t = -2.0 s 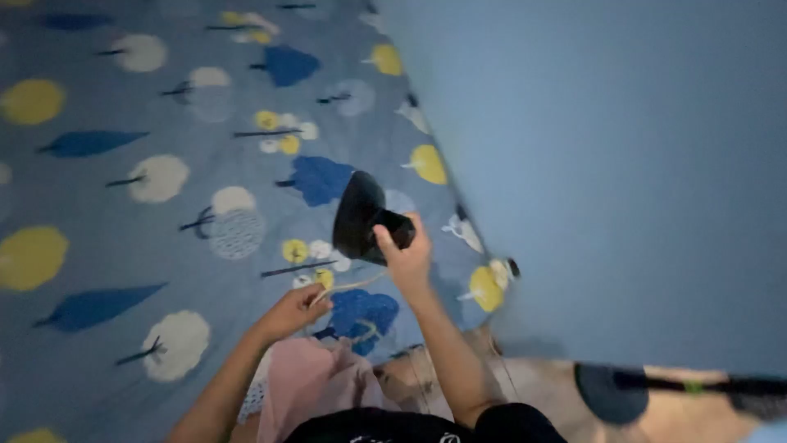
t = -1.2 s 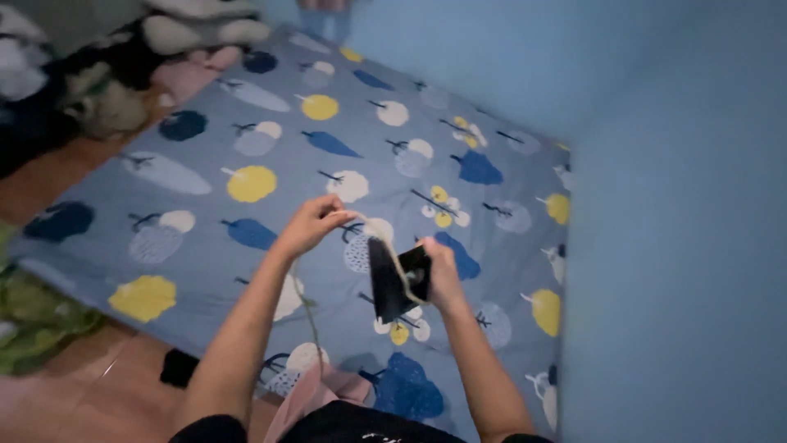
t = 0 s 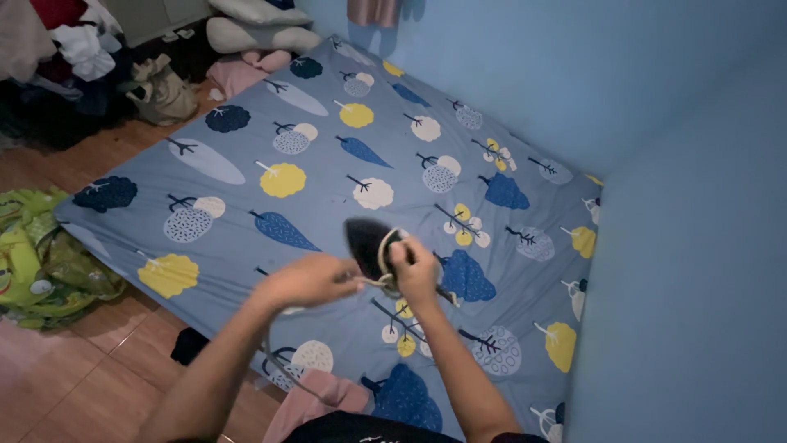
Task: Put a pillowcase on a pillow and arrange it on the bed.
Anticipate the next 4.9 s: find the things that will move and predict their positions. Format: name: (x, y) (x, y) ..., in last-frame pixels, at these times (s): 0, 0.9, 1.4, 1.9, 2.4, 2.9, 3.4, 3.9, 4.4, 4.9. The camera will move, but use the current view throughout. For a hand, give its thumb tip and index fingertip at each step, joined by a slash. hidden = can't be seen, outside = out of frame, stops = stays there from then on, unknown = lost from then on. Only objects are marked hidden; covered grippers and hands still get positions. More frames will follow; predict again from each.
black clothes iron with cord: (375, 252) (416, 230) (358, 332) (343, 268) (213, 312) (18, 315) outside outside outside outside
left hand: (364, 294)/(358, 289) (343, 322)/(335, 333) (309, 279)/(304, 282) (306, 313)/(304, 307) (204, 354)/(216, 351) (5, 368)/outside outside outside outside outside
right hand: (391, 244)/(397, 251) (451, 239)/(440, 248) (380, 277)/(368, 293) (392, 252)/(379, 264) (240, 289)/(235, 298) (63, 280)/(42, 290) outside outside outside outside

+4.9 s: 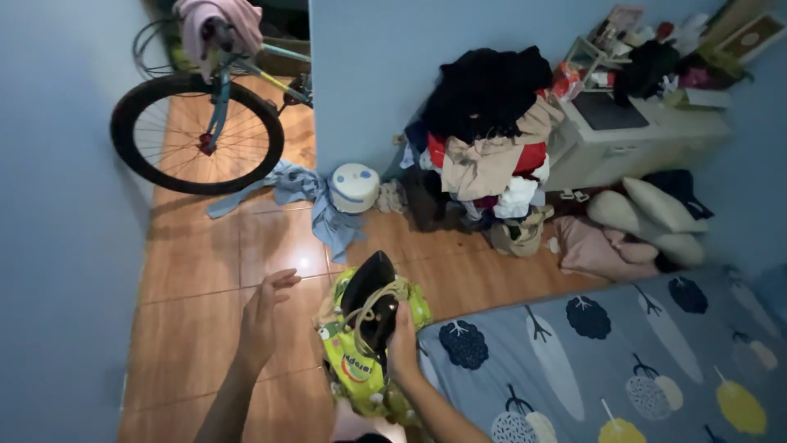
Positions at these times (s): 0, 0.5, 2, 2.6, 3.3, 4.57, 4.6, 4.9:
black clothes iron with cord: (373, 302) (378, 212) (483, 112) (552, 133) (627, 134) (702, 110) (701, 110) (709, 91)
left hand: (264, 286)/(292, 273) (310, 159)/(333, 161) (466, 44)/(478, 63) (545, 61)/(555, 78) (626, 64)/(631, 82) (686, 80)/(688, 84) (684, 81)/(686, 84) (687, 75)/(687, 77)
right hand: (405, 306)/(387, 301) (403, 220)/(391, 227) (496, 123)/(487, 122) (572, 145)/(561, 142) (648, 142)/(640, 142) (727, 110)/(716, 111) (728, 110)/(715, 110) (733, 92)/(724, 97)

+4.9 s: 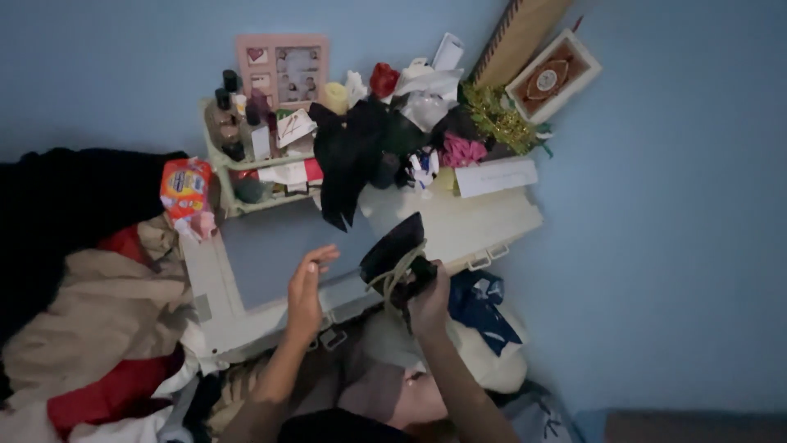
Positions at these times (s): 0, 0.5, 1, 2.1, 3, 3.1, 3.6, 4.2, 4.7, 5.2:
black clothes iron with cord: (400, 261) (409, 210) (408, 190) (412, 199) (409, 202) (421, 203) (447, 195) (407, 195) (404, 190) (412, 190)
left hand: (310, 262)/(333, 248) (349, 205)/(360, 194) (380, 197)/(378, 185) (408, 210)/(390, 197) (390, 243)/(381, 233) (406, 241)/(398, 232) (419, 217)/(420, 210) (384, 236)/(388, 234) (395, 208)/(392, 200) (393, 214)/(386, 207)
right hand: (442, 263)/(425, 276) (444, 215)/(431, 222) (433, 194)/(421, 202) (429, 203)/(421, 206) (431, 188)/(428, 194) (437, 195)/(433, 197) (478, 198)/(463, 189) (427, 191)/(426, 195) (414, 202)/(407, 203) (418, 189)/(413, 190)

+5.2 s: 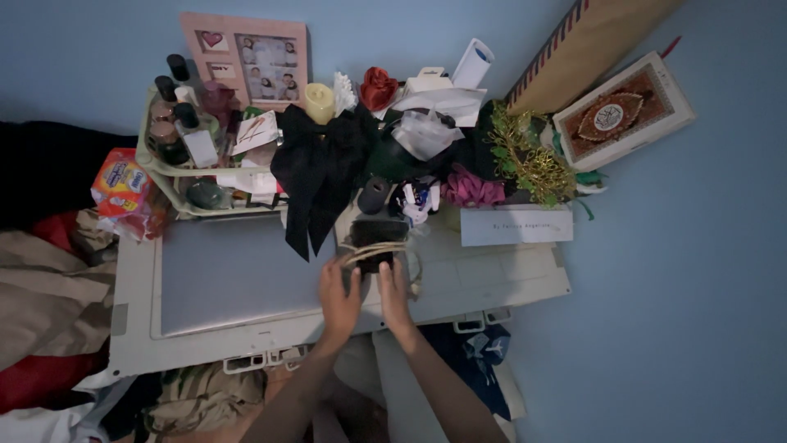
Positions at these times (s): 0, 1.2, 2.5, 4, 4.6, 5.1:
left hand: (354, 267)/(349, 255) (353, 269)/(348, 254) (175, 370)/(190, 323) (319, 364)/(355, 348) (449, 431)/(467, 411) (504, 370)/(500, 366)
right hand: (379, 251)/(387, 241) (373, 262)/(379, 252) (372, 285)/(364, 247) outside outside (535, 407)/(536, 397)

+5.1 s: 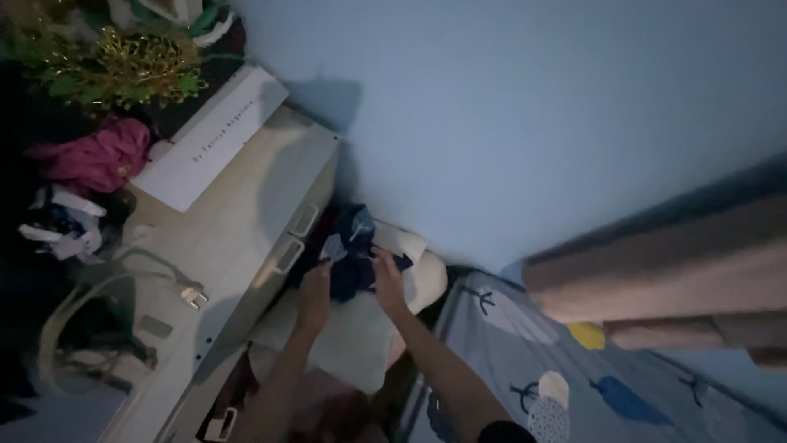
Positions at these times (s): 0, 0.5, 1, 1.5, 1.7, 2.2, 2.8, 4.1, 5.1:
navy tree-print pillowcase: (353, 252) (354, 258) (365, 281) (458, 341) (494, 411) outside outside outside outside
left hand: (324, 264)/(332, 256) (345, 277)/(335, 260) (366, 278)/(377, 281) (462, 342)/(461, 312) (489, 428)/(499, 379) outside outside outside (331, 381)/(351, 354)
right hand: (378, 257)/(374, 248) (384, 271)/(409, 269) (393, 275)/(386, 271) (540, 365)/(537, 365) outside outside outside outside (480, 390)/(462, 370)

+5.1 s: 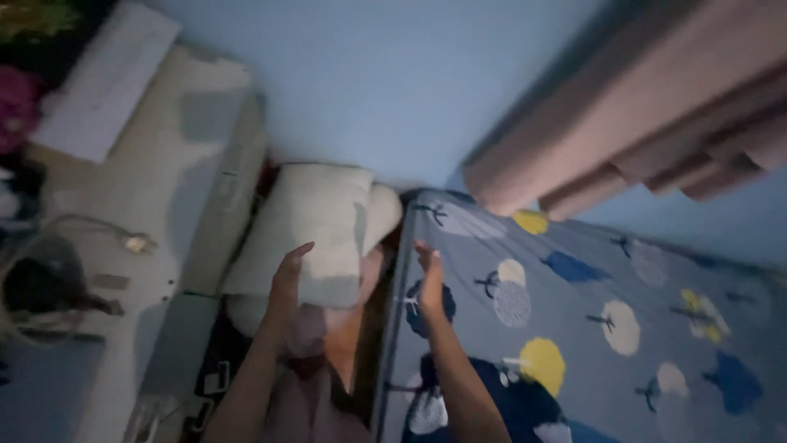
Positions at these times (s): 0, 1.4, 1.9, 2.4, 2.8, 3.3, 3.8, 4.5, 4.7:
navy tree-print pillowcase: (486, 404) (486, 404) (486, 404) (486, 404) (486, 404) (486, 404) (485, 442) outside outside
white square pillow: (307, 234) (312, 231) (395, 264) (620, 387) outside outside outside outside outside
left hand: (297, 254)/(313, 240) (268, 248)/(263, 245) (301, 276)/(303, 264) (534, 319)/(506, 285) outside/(606, 419) (498, 432)/(509, 409) (464, 396)/(468, 365) outside outside
right hand: (436, 254)/(419, 244) (358, 223)/(363, 223) (439, 293)/(437, 277) outside outside outside outside outside outside

